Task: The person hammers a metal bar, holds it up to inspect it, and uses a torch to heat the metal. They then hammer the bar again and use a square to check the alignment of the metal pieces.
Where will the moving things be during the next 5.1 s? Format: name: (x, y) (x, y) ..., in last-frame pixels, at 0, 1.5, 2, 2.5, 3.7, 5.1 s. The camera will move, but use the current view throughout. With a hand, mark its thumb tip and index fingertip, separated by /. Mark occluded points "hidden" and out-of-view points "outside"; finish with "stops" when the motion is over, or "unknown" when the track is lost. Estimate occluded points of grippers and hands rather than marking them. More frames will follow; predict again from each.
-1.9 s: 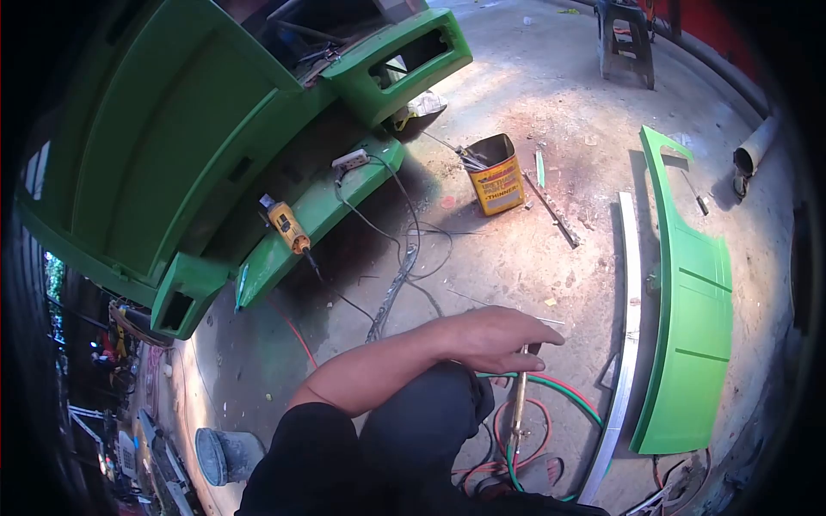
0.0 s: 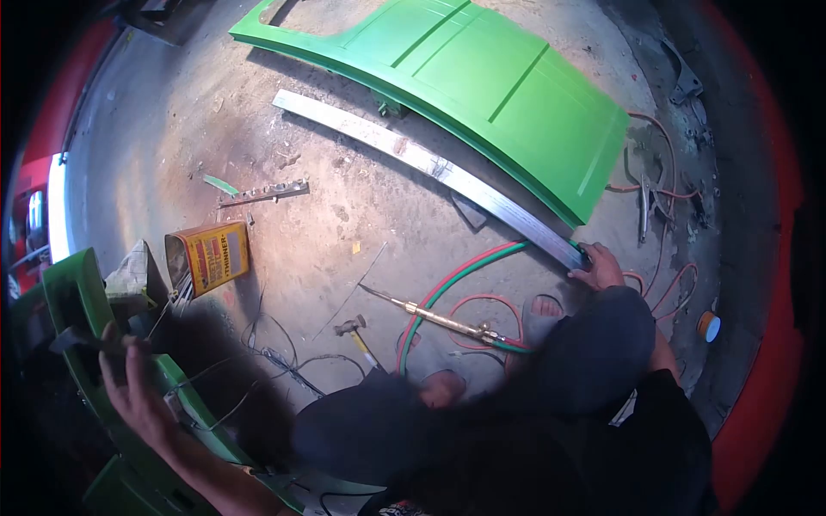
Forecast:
metal try square: (80, 342) (423, 184) stops
left hand: (138, 356)/(125, 338) (454, 234)/(443, 221) (453, 236)/(442, 220) (454, 237)/(443, 221) (454, 237)/(442, 220) (449, 232)/(439, 216)

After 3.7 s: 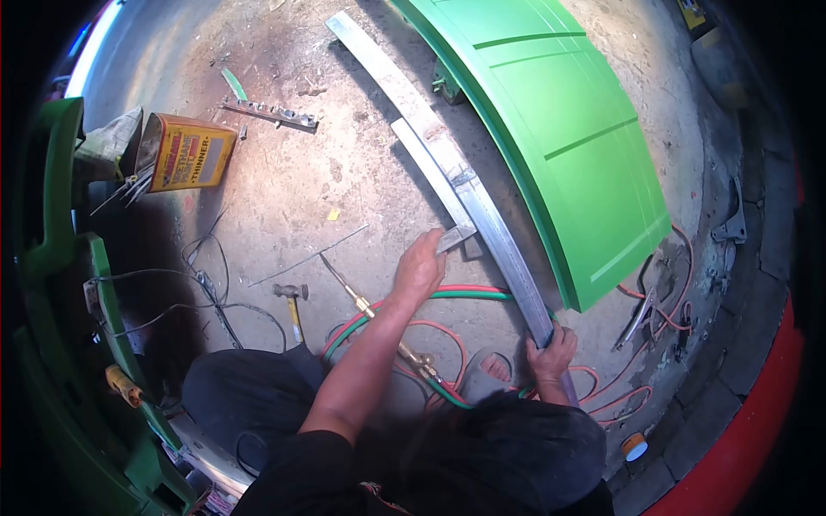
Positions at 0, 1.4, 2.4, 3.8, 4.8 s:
long silver metal bar: hidden (467, 185) (426, 212) stops
metal try square: (439, 181) (435, 178) (409, 239) (402, 226) (401, 225)
left hand: (442, 255)/(439, 232) (440, 248)/(438, 226) (412, 285)/(413, 261) (412, 287)/(411, 270) (412, 288)/(411, 271)

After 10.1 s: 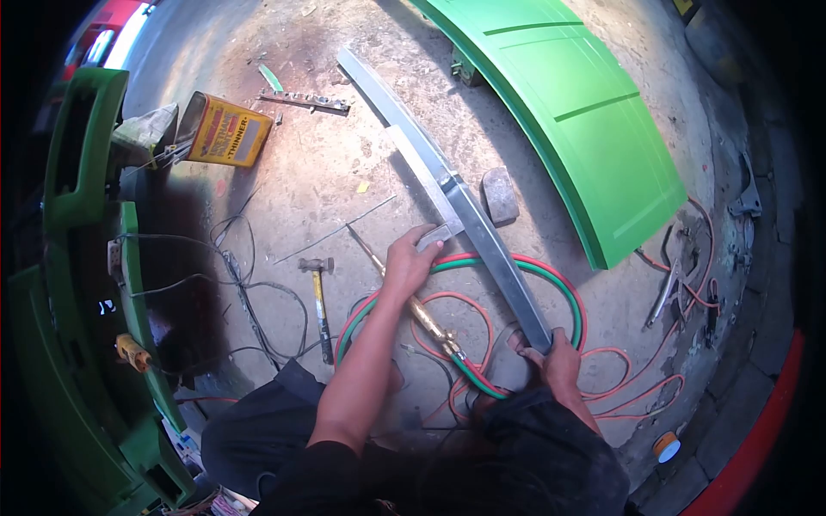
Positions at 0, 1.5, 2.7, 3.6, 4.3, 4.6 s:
long silver metal bar: (450, 184) (440, 191) (441, 190) (424, 194) stops
metal try square: (430, 183) (424, 194) (421, 189) (408, 191) (412, 212) (411, 212)
left hand: (437, 242)/(432, 228) (438, 258)/(437, 242) (434, 253)/(434, 237) (418, 256)/(415, 242) (426, 273)/(422, 258) (426, 275)/(423, 259)
right hand: (525, 353)/(551, 341) (522, 353)/(536, 346) (520, 354)/(529, 335) (511, 357)/(529, 340) (509, 352)/(519, 333) (509, 352)/(520, 332)

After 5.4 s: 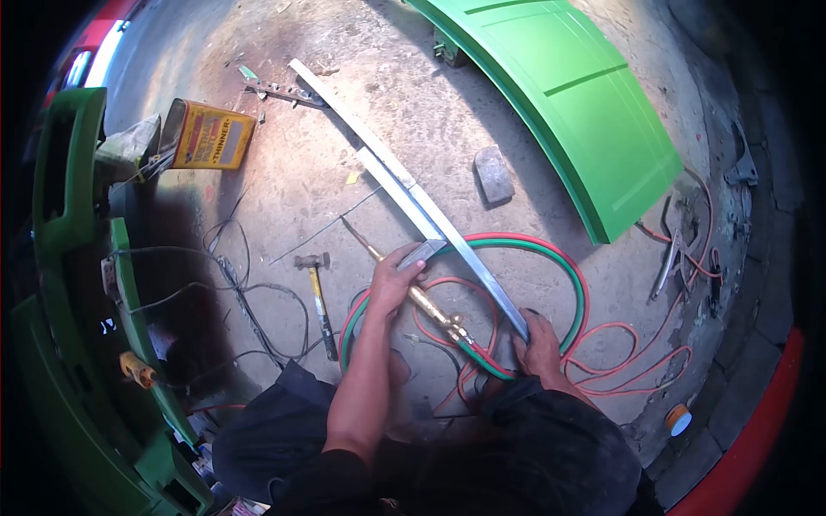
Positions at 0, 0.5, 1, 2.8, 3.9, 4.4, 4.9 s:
long silver metal bar: (410, 184) (411, 183) (413, 181) (569, 278) (369, 264) (378, 240) (375, 220)
metal try square: (403, 199) (404, 199) (403, 196) hidden (289, 220) stops
right hand: (517, 337)/(523, 312) (517, 336)/(523, 312) (517, 334)/(524, 311) (582, 363)/(629, 297) (437, 413)/(456, 379) (452, 390)/(478, 351) (471, 385)/(490, 347)

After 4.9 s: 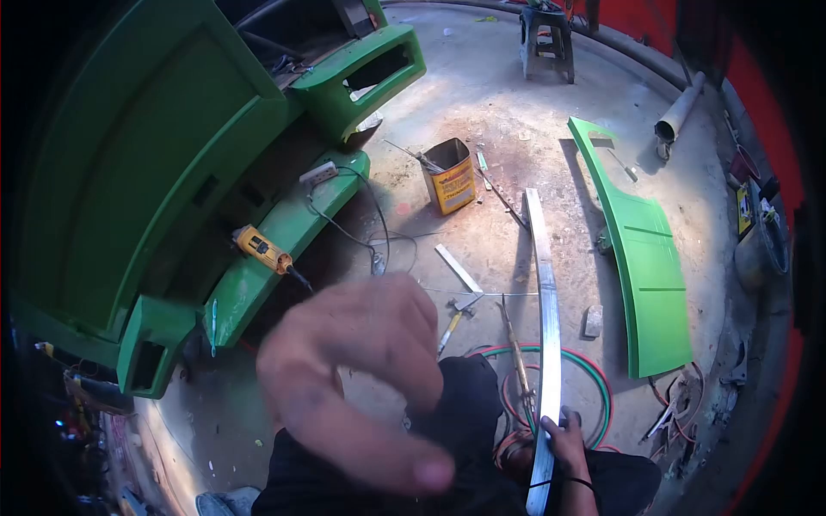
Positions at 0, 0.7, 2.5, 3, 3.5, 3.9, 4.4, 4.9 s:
long silver metal bar: (549, 303) (577, 255) hidden hidden (561, 252) (558, 238) (559, 233) (550, 268)
safety glasses: hidden hidden (310, 79) (310, 79) (310, 79) (318, 71) (301, 42) outside
left hand: (416, 468)/(427, 488) (313, 59)/(302, 60) unknown
right hand: (545, 420)/(560, 406) (623, 391)/(624, 386) unknown

